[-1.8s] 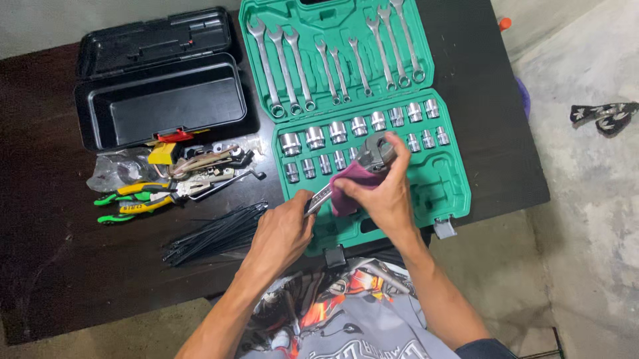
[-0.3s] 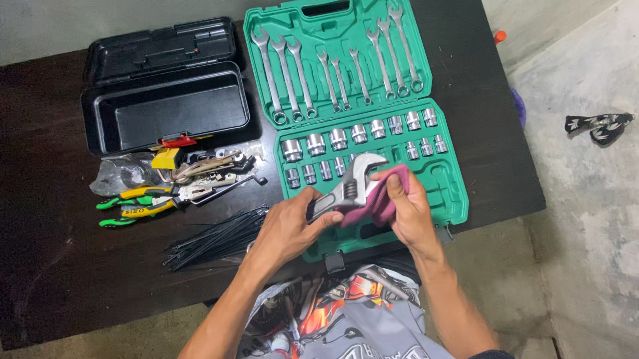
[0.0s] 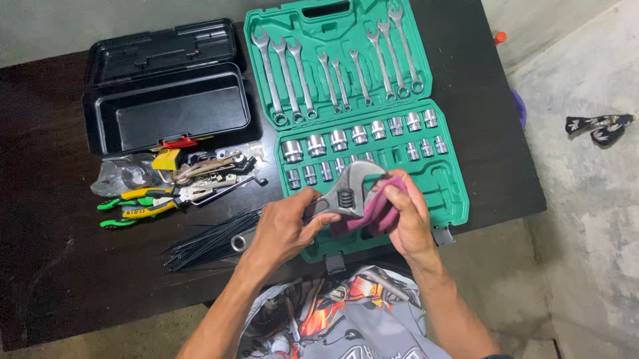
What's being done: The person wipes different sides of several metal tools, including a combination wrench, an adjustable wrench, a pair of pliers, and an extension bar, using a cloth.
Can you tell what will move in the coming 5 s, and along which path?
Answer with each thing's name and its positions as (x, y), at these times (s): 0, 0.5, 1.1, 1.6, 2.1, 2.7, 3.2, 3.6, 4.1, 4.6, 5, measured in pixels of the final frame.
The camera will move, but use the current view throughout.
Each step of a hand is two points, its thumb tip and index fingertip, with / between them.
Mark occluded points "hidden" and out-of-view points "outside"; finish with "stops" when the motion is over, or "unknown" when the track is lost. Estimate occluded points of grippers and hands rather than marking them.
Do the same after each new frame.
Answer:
large silver adjustable wrench: (318, 207) (309, 207) (309, 214) (312, 224) (309, 225) (306, 226) (304, 225) (305, 224) (306, 223) (293, 225) (291, 228)
pink cloth: (379, 207) (367, 219) (373, 223) (380, 238) (377, 227) (374, 220) (376, 215) (373, 223) (380, 221) (375, 226) (371, 227)
left hand: (337, 221)/(318, 202) (323, 215)/(310, 203) (324, 226)/(310, 210) (331, 242)/(315, 217) (330, 244)/(307, 222) (328, 243)/(303, 223) (330, 240)/(306, 222) (328, 239)/(304, 221) (328, 235)/(306, 217) (316, 230)/(306, 220) (318, 230)/(310, 219)
right hand: (392, 188)/(381, 183) (371, 194)/(363, 188) (379, 212)/(373, 209) (362, 219)/(363, 207) (366, 214)/(381, 186) (366, 211)/(373, 183) (383, 198)/(373, 180) (383, 194)/(370, 182) (387, 191)/(372, 184) (375, 194)/(368, 197) (370, 187)/(370, 194)

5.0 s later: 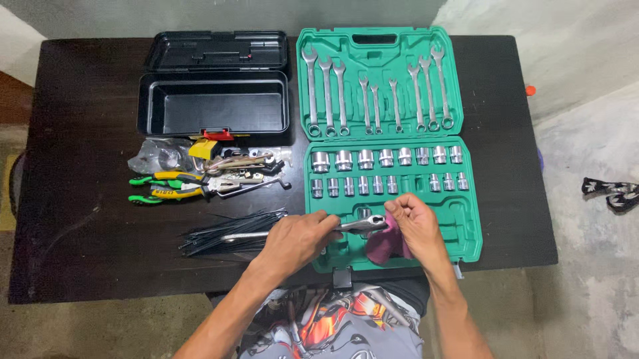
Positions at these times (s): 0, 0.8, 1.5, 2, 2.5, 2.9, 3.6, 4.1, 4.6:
pink cloth: (386, 242) (384, 234) (381, 232) (379, 232) (373, 227) (366, 224) (365, 220) (357, 225) (355, 225)
right hand: (391, 204)/(390, 211) (396, 204)/(380, 210) (392, 207)/(380, 206) (395, 206)/(381, 203) (382, 209)/(373, 210) (377, 210)/(377, 208) (371, 214)/(383, 203) (370, 206)/(371, 208) (357, 221)/(359, 210)

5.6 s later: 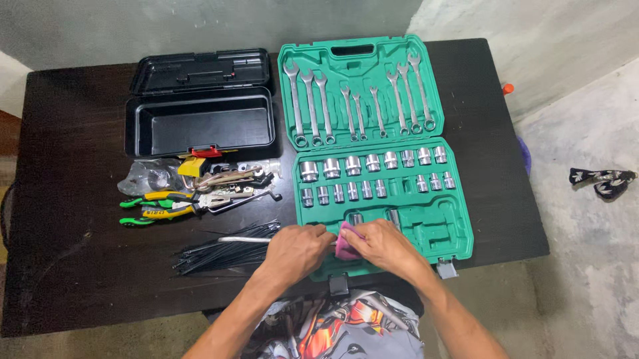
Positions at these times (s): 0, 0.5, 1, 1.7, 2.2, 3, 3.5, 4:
large silver adjustable wrench: (300, 242) (300, 238) (327, 201) (336, 205) (342, 222) (352, 231) (367, 239) (386, 224)
pink cloth: (346, 242) (348, 254) (356, 254) (357, 274) (345, 253) (383, 201) (427, 218) (431, 239)
left hand: (326, 247)/(325, 243) (326, 248)/(323, 243) (322, 211)/(327, 207) (328, 208)/(341, 209) (338, 220)/(350, 224) (349, 237)/(349, 245) (366, 253)/(368, 231) (376, 234)/(379, 218)
right hand: (343, 232)/(350, 245) (346, 243)/(344, 248) (361, 230)/(347, 241) (365, 281)/(354, 270) (340, 240)/(340, 207) (392, 180)/(395, 179) (426, 199)/(429, 209) (441, 236)/(432, 208)

